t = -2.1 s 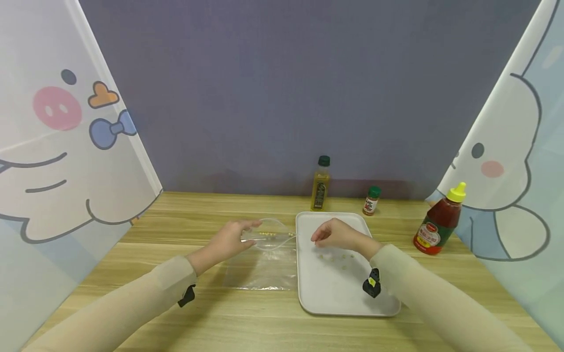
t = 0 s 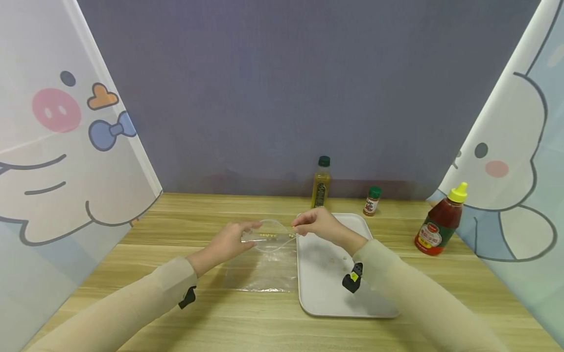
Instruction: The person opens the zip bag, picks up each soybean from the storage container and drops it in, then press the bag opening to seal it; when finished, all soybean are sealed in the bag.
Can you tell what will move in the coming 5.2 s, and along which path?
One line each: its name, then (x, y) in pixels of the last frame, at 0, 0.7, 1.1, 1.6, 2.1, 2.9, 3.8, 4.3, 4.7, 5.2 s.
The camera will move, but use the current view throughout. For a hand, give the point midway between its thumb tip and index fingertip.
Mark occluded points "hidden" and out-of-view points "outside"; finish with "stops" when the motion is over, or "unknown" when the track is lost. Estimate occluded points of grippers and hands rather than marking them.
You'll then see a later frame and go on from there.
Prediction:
small yellow soybean: (351, 256) (351, 256) (351, 256) (351, 256) (351, 256) (351, 256) (343, 231) (325, 219) (298, 218) (277, 226)
right hand: (292, 231) (278, 231) (292, 227) (329, 233) (352, 252) (354, 261) (346, 235) (326, 222) (298, 221) (276, 231)

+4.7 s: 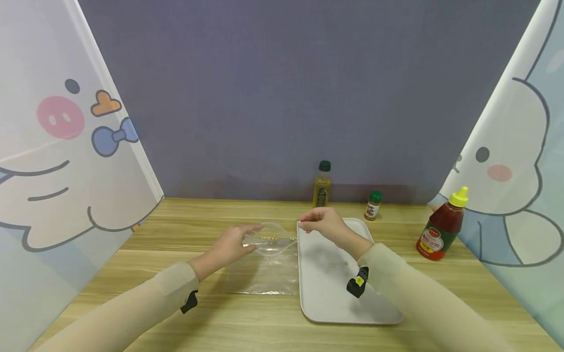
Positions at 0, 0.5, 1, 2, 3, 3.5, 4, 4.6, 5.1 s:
small yellow soybean: (300, 223) (279, 231) hidden hidden hidden hidden hidden hidden hidden
small yellow soybean: (345, 263) (345, 263) (345, 263) (345, 263) (344, 261) (341, 244) (325, 230) (291, 222) (272, 226)
right hand: (299, 226) (277, 236) (291, 229) (346, 257) (346, 267) (344, 250) (325, 233) (290, 226) (270, 231)

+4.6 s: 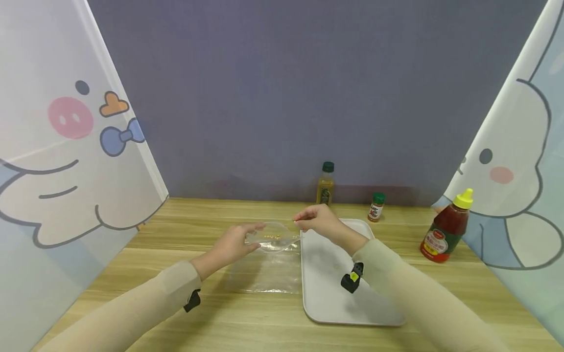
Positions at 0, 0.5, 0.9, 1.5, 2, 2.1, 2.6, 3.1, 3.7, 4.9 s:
small yellow soybean: (295, 222) (276, 226) hidden hidden hidden hidden hidden hidden hidden hidden
small yellow soybean: (337, 267) (337, 267) (337, 267) (337, 267) (337, 267) (337, 267) (336, 265) (325, 242) (289, 229) hidden
right hand: (294, 226) (273, 231) (290, 227) (330, 241) (338, 269) (338, 270) (338, 269) (327, 248) (287, 233) (325, 231)

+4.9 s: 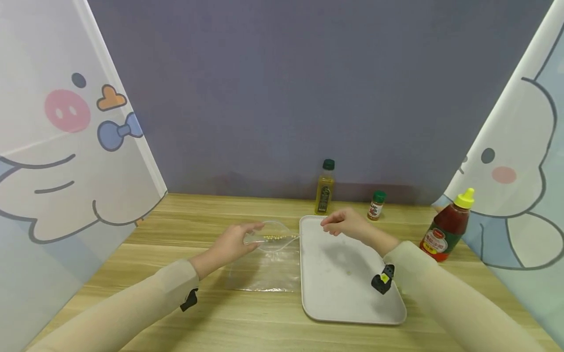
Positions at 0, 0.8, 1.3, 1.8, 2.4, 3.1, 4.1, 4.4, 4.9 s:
small yellow soybean: (350, 274) (350, 274) (350, 274) (347, 270) (320, 235) (281, 225) hidden hidden hidden
left hand: (259, 239) (257, 238) (258, 238) (258, 239) (259, 239) (260, 238) (256, 231) (253, 229) (267, 214)
right hand: (324, 230) (353, 270) (349, 279) (348, 275) (320, 240) (279, 228) (293, 234) (292, 232) (287, 227)

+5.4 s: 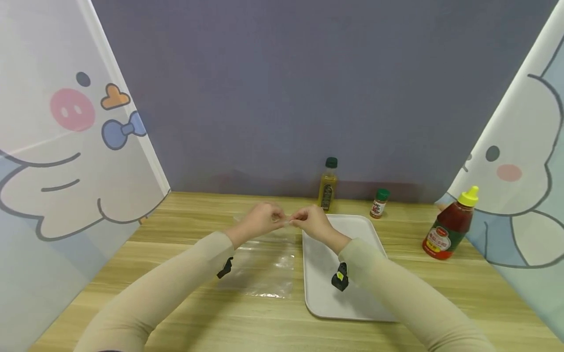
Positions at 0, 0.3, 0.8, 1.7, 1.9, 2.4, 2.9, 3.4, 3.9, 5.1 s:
left hand: (284, 226) (280, 225) (286, 226) (280, 227) (277, 227) (269, 225) (260, 224) (249, 224) (239, 223) (232, 220)

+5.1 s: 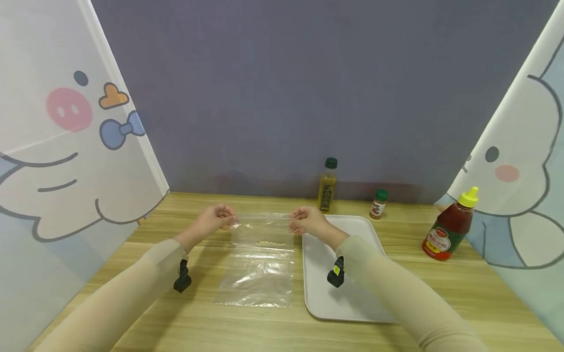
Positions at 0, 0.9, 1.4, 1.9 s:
left hand: (231, 220) (233, 224) (228, 226) (222, 200)
right hand: (289, 223) (283, 224) (285, 222) (305, 192)

